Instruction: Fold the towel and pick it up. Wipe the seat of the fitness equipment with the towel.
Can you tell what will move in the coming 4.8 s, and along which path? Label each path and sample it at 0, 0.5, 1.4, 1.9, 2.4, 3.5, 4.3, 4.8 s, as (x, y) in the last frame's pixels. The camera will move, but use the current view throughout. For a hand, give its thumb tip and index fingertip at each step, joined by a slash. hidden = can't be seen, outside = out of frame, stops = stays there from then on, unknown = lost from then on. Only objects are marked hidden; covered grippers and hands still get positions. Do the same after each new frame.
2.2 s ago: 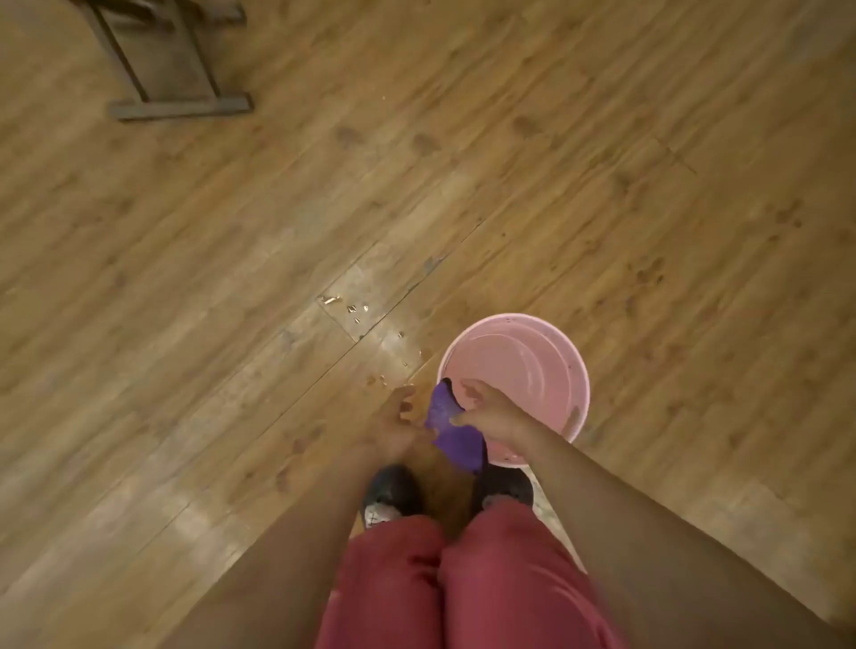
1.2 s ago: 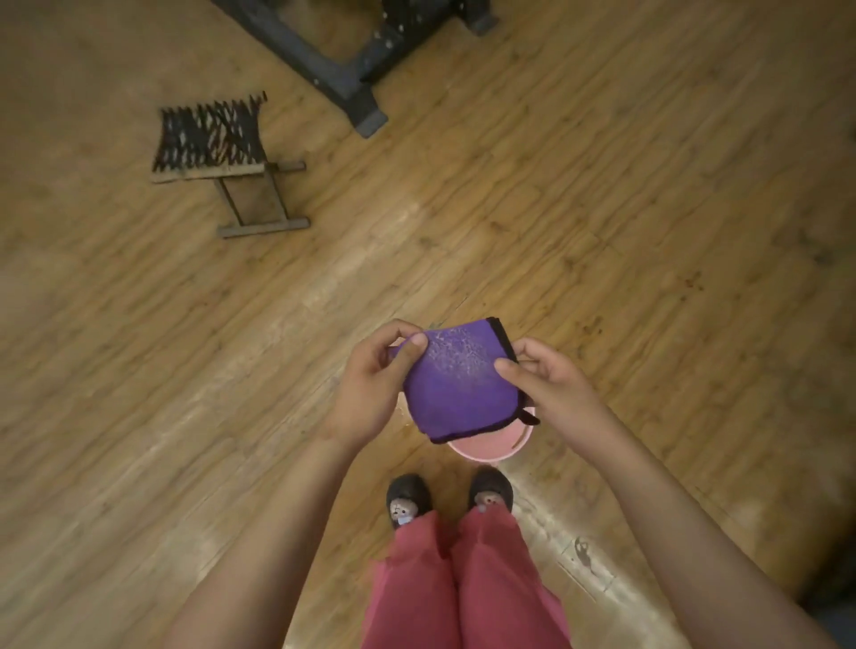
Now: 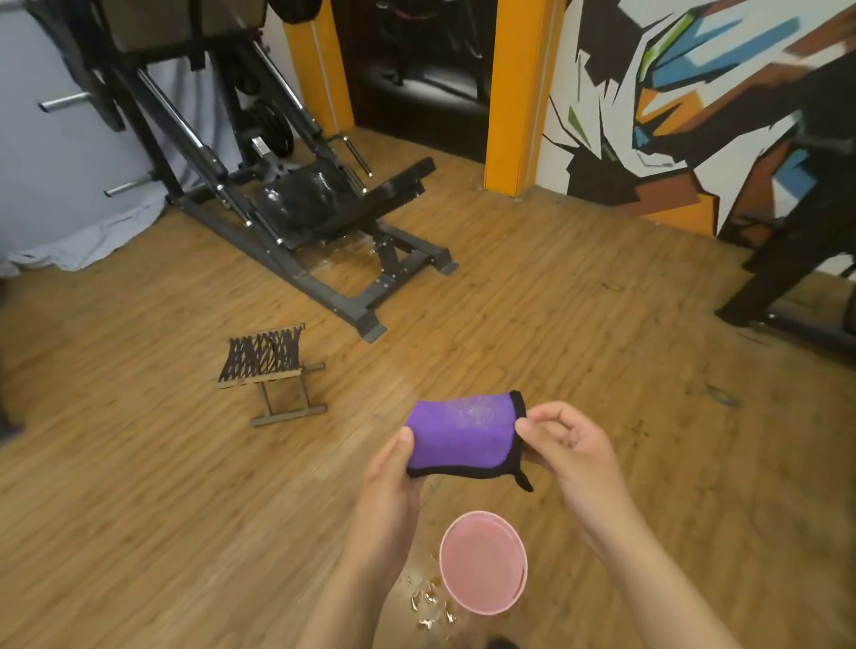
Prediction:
purple towel with black trim: (465, 435) (469, 433) (460, 426) (505, 426) (549, 505) (368, 477) (196, 329) (145, 276)
left hand: (414, 429)/(452, 418) (448, 449)/(439, 406) (461, 424)/(456, 430) (488, 460)/(499, 460) (395, 533)/(403, 531) (154, 581)/(160, 570) (50, 402)/(57, 392) (29, 317)/(32, 310)
right hand: (518, 425)/(523, 425) (499, 443)/(485, 393) (461, 420)/(468, 430) (493, 392)/(506, 427) (526, 483)/(553, 495) (356, 468)/(372, 479) (187, 326)/(196, 331) (134, 271)/(146, 277)

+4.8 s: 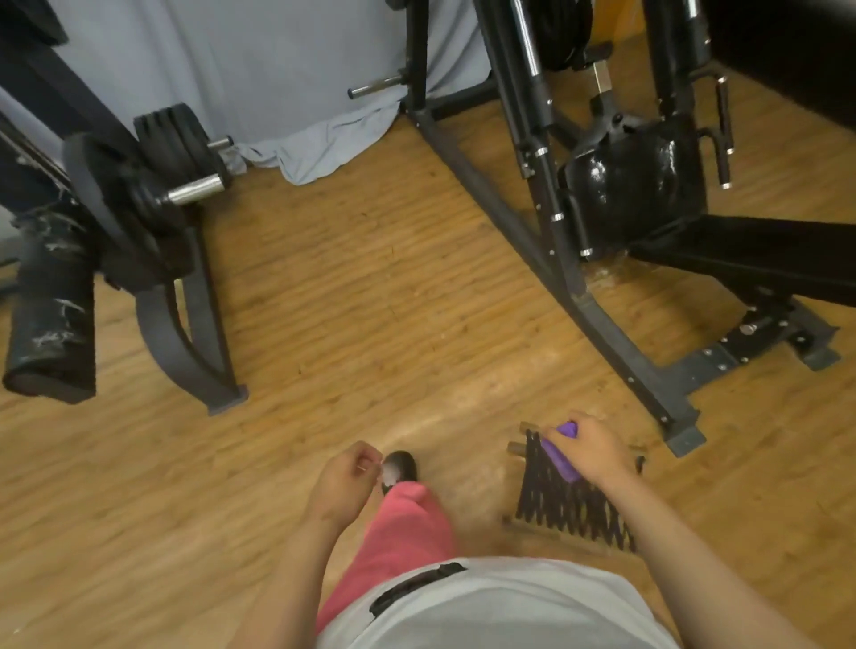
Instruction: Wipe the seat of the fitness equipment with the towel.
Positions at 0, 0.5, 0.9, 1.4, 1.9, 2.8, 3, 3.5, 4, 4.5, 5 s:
purple towel with black trim: (562, 448) (491, 297) (535, 251) (564, 186) (573, 107) (627, 105) (616, 121) (576, 143) (575, 148) (572, 150) (580, 147)
left hand: (369, 474)/(380, 470) (370, 259)/(377, 257) (437, 227)/(446, 223) (492, 183)/(504, 178) (514, 119)/(523, 115) (585, 122)/(590, 122) (581, 136)/(579, 131) (576, 165)/(565, 155) stops
right hand: (540, 424)/(560, 446) (483, 277)/(496, 294) (527, 230)/(540, 248) (555, 171)/(565, 184) (566, 91)/(575, 106) (619, 93)/(628, 102) (606, 105)/(616, 117) (567, 143)/(566, 140) (569, 153)/(572, 146) (565, 155)/(571, 149) (576, 150)/(578, 147)

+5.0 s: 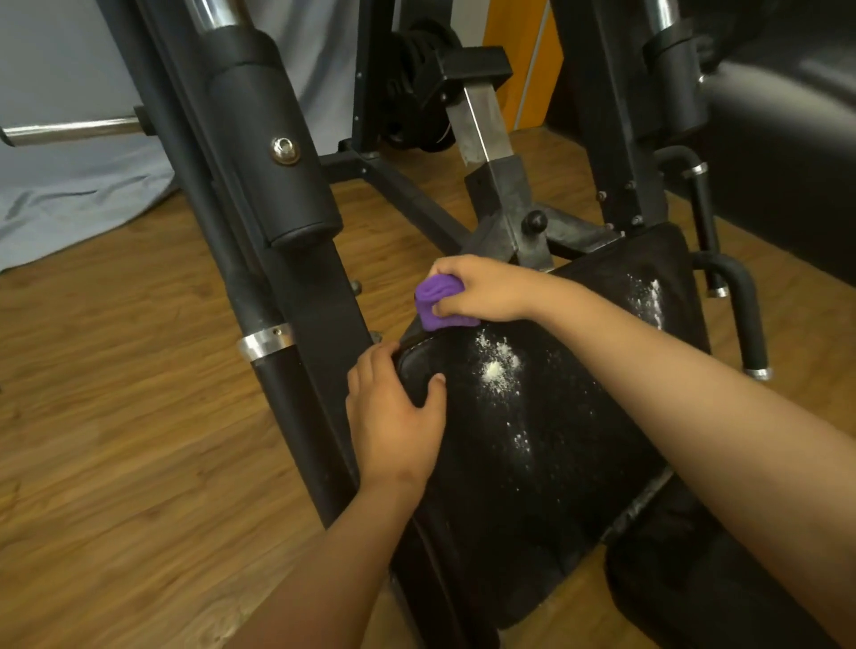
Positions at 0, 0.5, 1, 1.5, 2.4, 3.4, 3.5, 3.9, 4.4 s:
purple towel with black trim: (443, 302) (507, 270) (520, 269) (501, 275) (573, 242) (648, 209) (650, 208) (654, 209) (638, 213)
left hand: (440, 368)/(400, 336) (437, 369)/(402, 340) (449, 306)/(438, 308) (442, 323)/(432, 334) (446, 321)/(435, 335) (449, 322)/(442, 334) stops
right hand: (432, 311)/(435, 302) (495, 279)/(505, 274) (511, 276)/(517, 268) (490, 285)/(497, 278) (571, 252)/(571, 246) (662, 210)/(661, 191) (660, 210)/(659, 190) (659, 212)/(657, 192) (643, 216)/(635, 201)

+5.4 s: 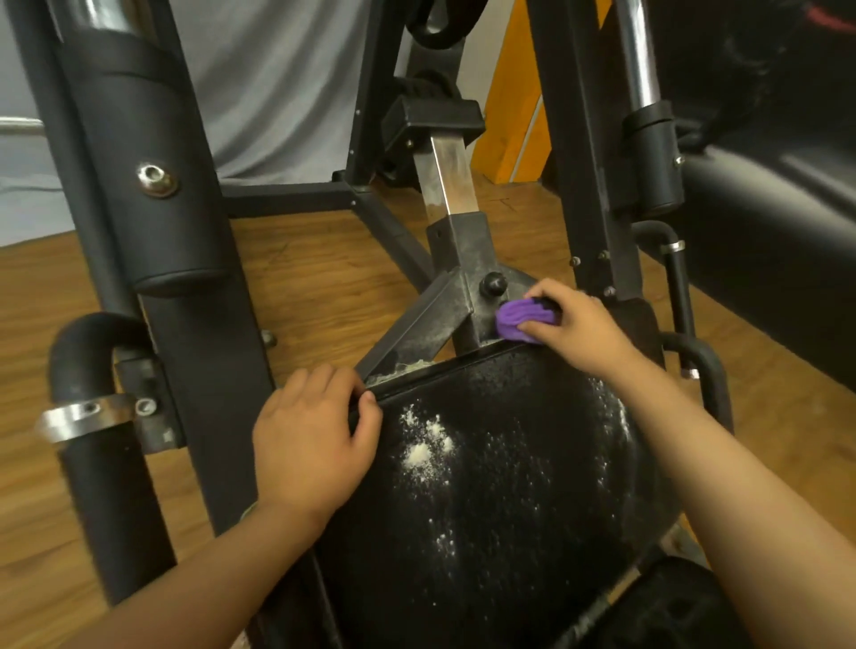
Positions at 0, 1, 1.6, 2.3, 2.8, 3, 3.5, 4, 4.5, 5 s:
purple towel with black trim: (526, 320) (331, 402) (256, 427) (257, 471) (254, 464) (256, 517) (375, 382) (651, 350) (696, 302) (657, 308)
left hand: (365, 393)/(360, 406) (301, 526)/(270, 483) (268, 506)/(258, 469) (273, 517)/(244, 475) (275, 548)/(234, 518) (276, 551)/(233, 516) (326, 507)/(266, 457) (456, 330)/(442, 340) (481, 345)/(443, 368) (478, 347)/(444, 371)
right hand: (521, 328)/(520, 312) (319, 413)/(330, 393) (253, 435)/(247, 416) (251, 479)/(263, 454) (257, 470)/(265, 445) (257, 513)/(256, 484) (373, 389)/(388, 371) (648, 347)/(665, 342) (693, 299)/(707, 293) (655, 308)/(656, 300)

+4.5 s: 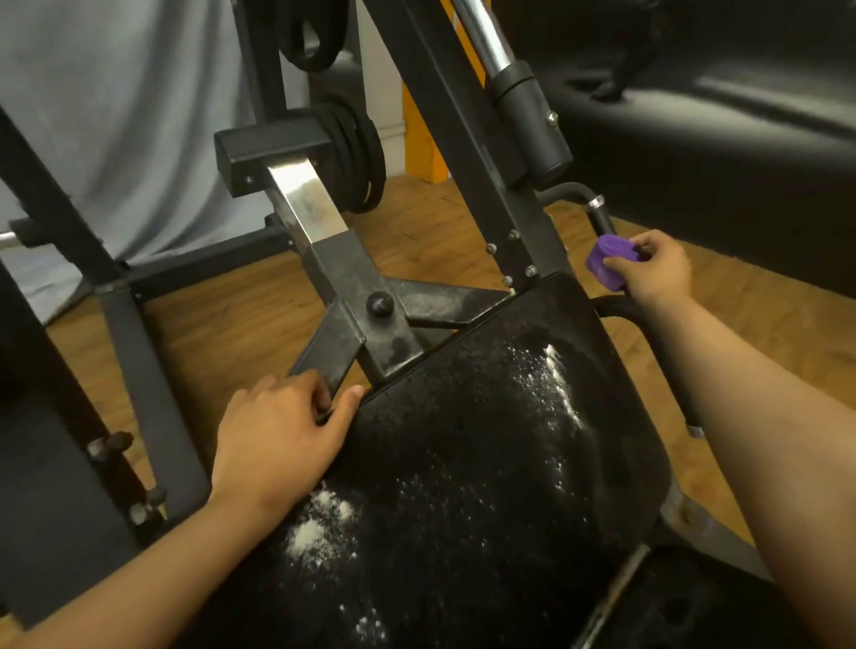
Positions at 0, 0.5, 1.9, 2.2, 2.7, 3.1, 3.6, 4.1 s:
purple towel with black trim: (613, 260) (582, 275) (599, 286) (592, 279) (583, 284) (555, 287) (531, 299) (502, 321)
right hand: (608, 258)/(621, 247) (578, 276)/(580, 266) (587, 287)/(607, 263) (585, 269)/(589, 258) (580, 277)/(581, 264) (552, 280)/(548, 272) (526, 292)/(524, 283) (497, 313)/(496, 302)

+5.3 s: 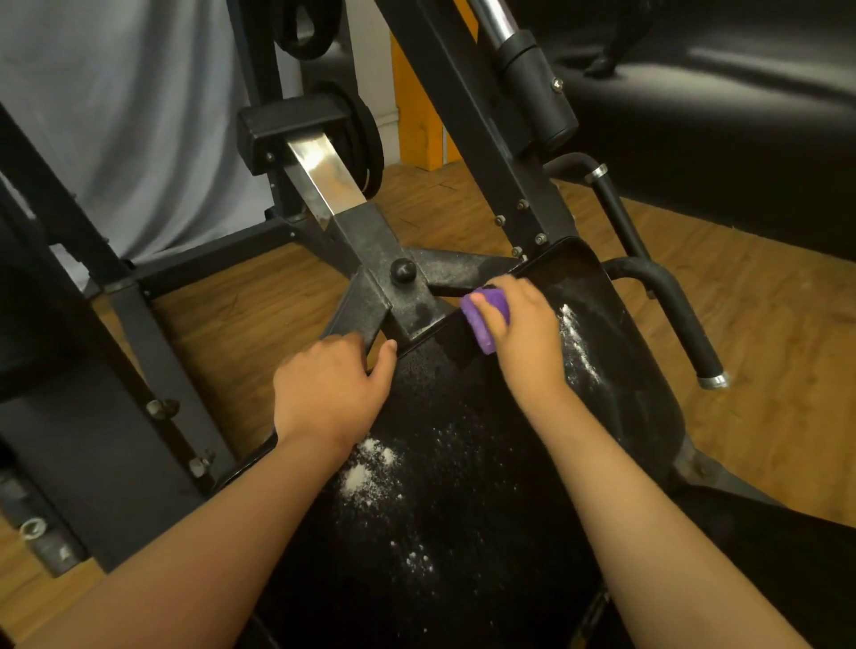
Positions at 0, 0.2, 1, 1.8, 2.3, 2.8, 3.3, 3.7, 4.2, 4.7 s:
purple towel with black trim: (484, 317) (480, 320) (431, 351) (417, 372) (427, 370) (463, 318) (378, 395) (312, 449) (318, 460) (354, 446)
left hand: (389, 334)/(359, 370) (389, 334)/(360, 372) (285, 419)/(281, 416) (244, 443)/(251, 459) (245, 442)/(253, 456) stops
right hand: (478, 295)/(483, 289) (473, 298)/(480, 293) (433, 326)/(439, 321) (417, 367)/(420, 345) (427, 365)/(425, 345) (462, 314)/(463, 295) (375, 392)/(371, 375) (317, 451)/(306, 419) (314, 464)/(316, 438) (353, 452)/(355, 432)

